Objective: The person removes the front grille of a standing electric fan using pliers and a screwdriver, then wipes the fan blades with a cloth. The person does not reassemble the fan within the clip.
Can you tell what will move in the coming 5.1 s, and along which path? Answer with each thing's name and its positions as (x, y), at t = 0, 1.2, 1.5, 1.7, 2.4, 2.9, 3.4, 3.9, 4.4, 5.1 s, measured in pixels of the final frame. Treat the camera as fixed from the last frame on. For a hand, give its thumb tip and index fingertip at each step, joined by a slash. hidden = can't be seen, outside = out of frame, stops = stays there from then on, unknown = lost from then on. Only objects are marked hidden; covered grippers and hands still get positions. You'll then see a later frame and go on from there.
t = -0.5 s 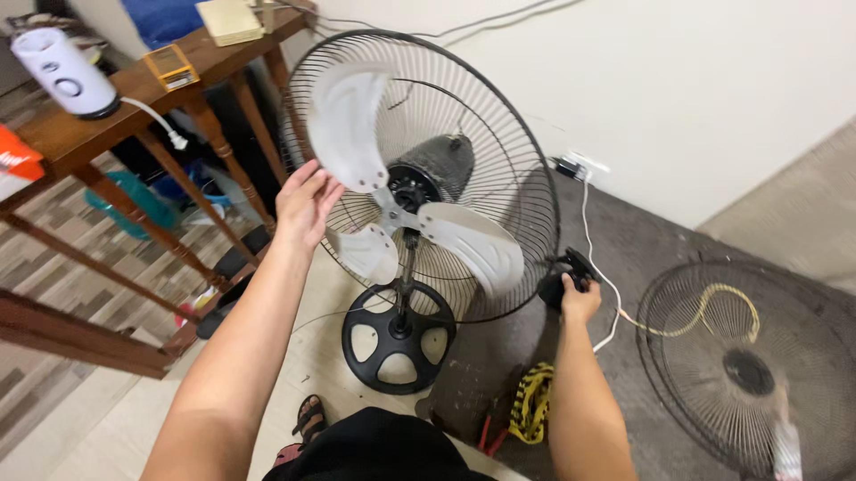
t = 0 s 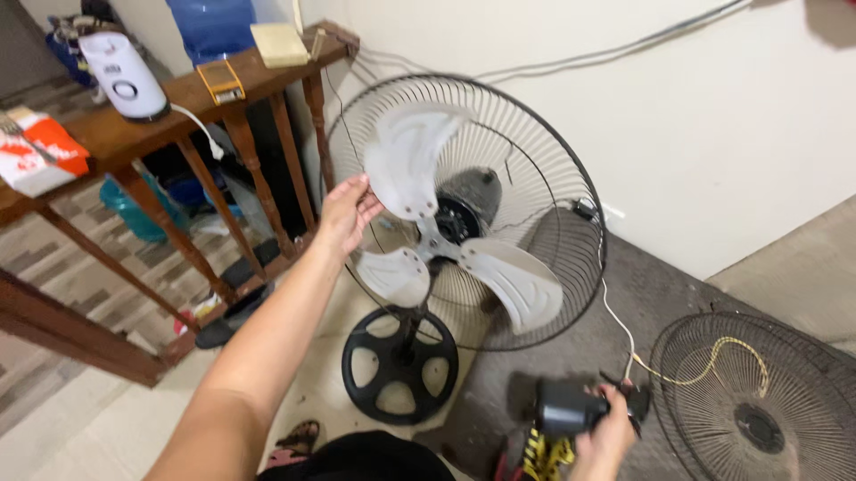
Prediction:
black standing fan with silver blades: (436, 244) (405, 237) (404, 235) (402, 230) (440, 244) stops
black spray bottle: (578, 408) (328, 240) (326, 250) (326, 248) (339, 296) (342, 320) (359, 346) (358, 346) (367, 338) (390, 380)
left hand: (363, 179)/(370, 181) (354, 134)/(384, 148) (349, 132)/(381, 145) (348, 133)/(376, 142) (354, 180)/(373, 182) (359, 218)/(382, 230) (370, 245)/(382, 256) (384, 264)/(383, 251) (368, 236)/(375, 234) (332, 247)/(332, 245)
right hand: (609, 382)/(615, 375) (344, 189)/(347, 193) (339, 202)/(345, 203) (346, 199)/(351, 200) (349, 247)/(355, 254) (343, 270)/(354, 271) (361, 297)/(374, 295) (352, 299)/(372, 292) (356, 291)/(369, 289) (405, 330)/(414, 338)

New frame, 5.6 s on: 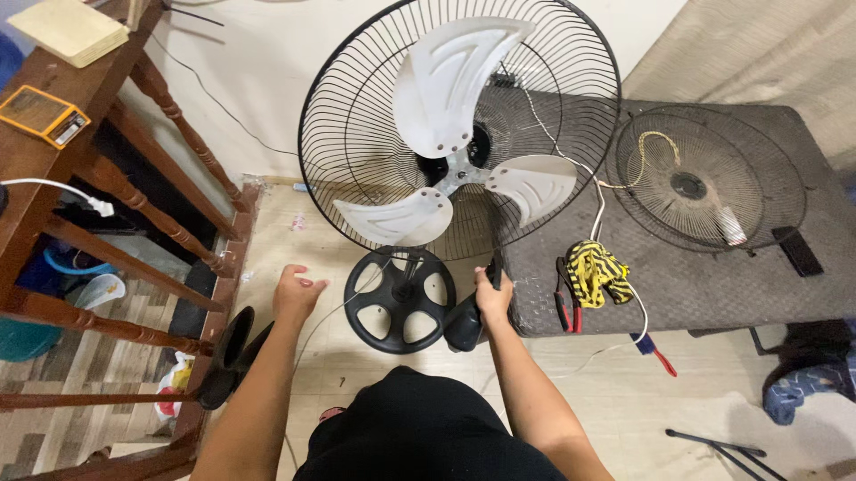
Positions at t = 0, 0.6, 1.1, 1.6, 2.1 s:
black standing fan with silver blades: (461, 174) (461, 174) (435, 188) (433, 191) (417, 194)
black spray bottle: (471, 313) (497, 304) (566, 244) (572, 194) (600, 256)
left hand: (326, 284)/(303, 273) (337, 300)/(332, 288) (441, 298)/(441, 284) (502, 259)/(499, 244) (486, 263)/(485, 248)
right hand: (478, 269)/(480, 274) (521, 261)/(525, 265) (547, 190)/(564, 183) (530, 156)/(547, 141) (584, 214)/(573, 208)

